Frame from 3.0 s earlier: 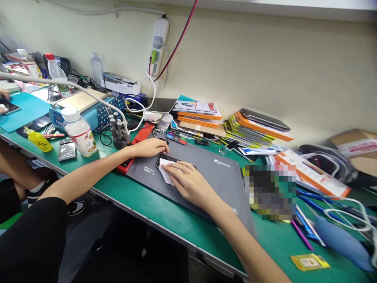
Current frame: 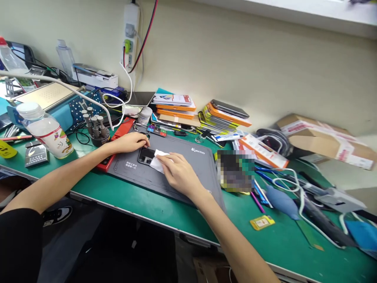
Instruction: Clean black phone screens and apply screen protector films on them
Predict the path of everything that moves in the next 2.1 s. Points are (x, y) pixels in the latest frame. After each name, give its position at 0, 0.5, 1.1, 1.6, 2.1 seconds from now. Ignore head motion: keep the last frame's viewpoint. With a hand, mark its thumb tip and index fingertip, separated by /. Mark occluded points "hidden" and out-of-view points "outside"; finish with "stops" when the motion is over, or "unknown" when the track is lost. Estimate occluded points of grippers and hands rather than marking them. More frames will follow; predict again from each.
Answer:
white cleaning wipe: (159, 161) (174, 163) (166, 158) (176, 163) (160, 155)
right hand: (163, 164)/(154, 156) (181, 166)/(171, 159) (170, 160)/(162, 154) (182, 169)/(173, 160) (163, 160)/(155, 154)

